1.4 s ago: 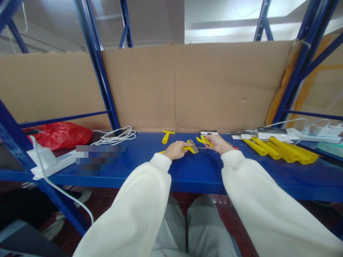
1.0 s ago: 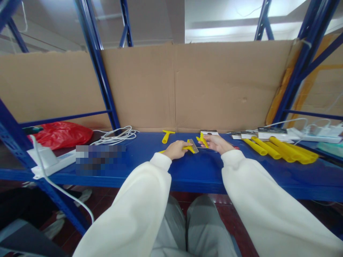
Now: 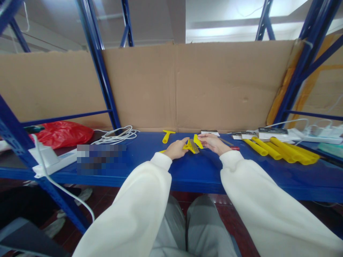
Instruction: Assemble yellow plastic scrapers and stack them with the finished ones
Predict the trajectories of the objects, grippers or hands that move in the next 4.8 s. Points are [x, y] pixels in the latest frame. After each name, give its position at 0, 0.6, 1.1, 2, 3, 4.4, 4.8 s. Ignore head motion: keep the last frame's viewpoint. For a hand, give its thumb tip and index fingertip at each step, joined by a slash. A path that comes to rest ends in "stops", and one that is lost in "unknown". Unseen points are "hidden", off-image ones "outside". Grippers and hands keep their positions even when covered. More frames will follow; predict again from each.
yellow blade clamp plate: [198, 141] [194, 145] [193, 146] [194, 145] [195, 146] [195, 148] [196, 150]
left hand: [187, 150]/[189, 138] [187, 150]/[190, 138] [186, 150]/[192, 139] [187, 148]/[192, 145] [189, 149]/[193, 144] [188, 150]/[194, 145] [188, 151]/[195, 147]
right hand: [196, 140]/[198, 136] [192, 141]/[193, 137] [192, 142]/[193, 138] [198, 133]/[202, 132] [217, 143]/[212, 140] [207, 139]/[207, 140] [193, 142]/[196, 143]

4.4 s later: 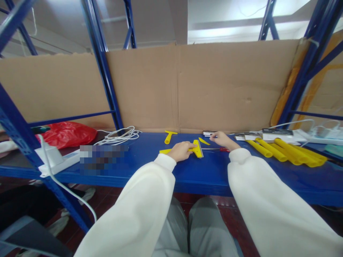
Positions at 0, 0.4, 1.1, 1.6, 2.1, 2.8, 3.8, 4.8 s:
yellow scraper handle with blade: [194, 150] [194, 151] [195, 151] [196, 152] [196, 151] [193, 145] [165, 149] [163, 150]
yellow blade clamp plate: [198, 148] [198, 150] [199, 152] [200, 153] [199, 153] [197, 144] [192, 139] [187, 134]
left hand: [191, 151]/[196, 146] [190, 151]/[197, 148] [191, 152]/[198, 149] [191, 151]/[199, 149] [191, 150]/[199, 148] [189, 145]/[195, 140] [184, 141]/[189, 134] [180, 138]/[186, 132]
right hand: [209, 139]/[210, 141] [196, 142]/[198, 144] [198, 142]/[198, 144] [198, 142]/[198, 144] [198, 142]/[197, 137] [194, 144]/[195, 142] [191, 141]/[193, 141] [217, 149]/[216, 149]

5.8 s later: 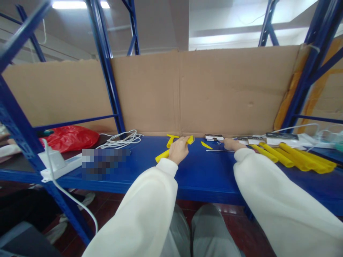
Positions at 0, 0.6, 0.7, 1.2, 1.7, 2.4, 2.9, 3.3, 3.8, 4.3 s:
yellow scraper handle with blade: [166, 153] [167, 153] [169, 153] [189, 151] [189, 162] stops
yellow blade clamp plate: [190, 140] [191, 137] [189, 134] [184, 132] [192, 145] [192, 145] [193, 143] stops
left hand: [184, 143]/[190, 137] [186, 141]/[192, 134] [187, 136]/[192, 130] [189, 134]/[188, 134] [197, 149]/[198, 148] [197, 148]/[198, 147] [198, 148]/[198, 146] stops
right hand: [225, 145]/[218, 143] [223, 145]/[220, 144] [223, 145]/[221, 144] [212, 133]/[211, 137] [198, 144]/[200, 147] [196, 145]/[198, 146] [197, 145]/[199, 145] stops

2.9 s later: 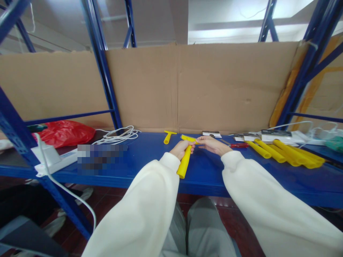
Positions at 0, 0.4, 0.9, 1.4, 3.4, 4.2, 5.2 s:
yellow scraper handle with blade: [186, 157] [186, 157] [186, 157] [186, 156] [181, 156] [181, 156] [177, 155]
yellow blade clamp plate: [190, 139] [189, 139] [190, 139] [190, 138] [183, 142] [184, 142] [181, 137]
red-handled screwdriver: [235, 146] [235, 146] [235, 146] [235, 146] [225, 141] [223, 141] [218, 140]
left hand: [194, 143]/[195, 142] [195, 143]/[195, 142] [194, 143]/[195, 142] [196, 142]/[195, 140] [191, 144]/[188, 142] [191, 146]/[188, 145] [182, 146]/[183, 146]
right hand: [194, 141]/[196, 141] [193, 141]/[196, 141] [192, 141]/[196, 141] [193, 139]/[196, 139] [226, 142]/[224, 141] [223, 142]/[221, 142] [218, 141]/[216, 140]

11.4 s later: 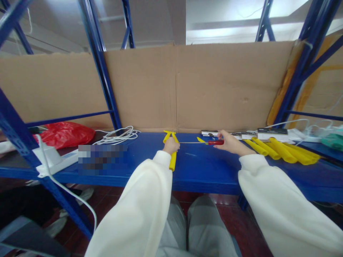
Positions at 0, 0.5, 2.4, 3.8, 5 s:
right hand: [214, 145]/[216, 139] [212, 143]/[216, 139] [216, 131]/[224, 139] [213, 136]/[220, 140] [217, 138]/[223, 140]

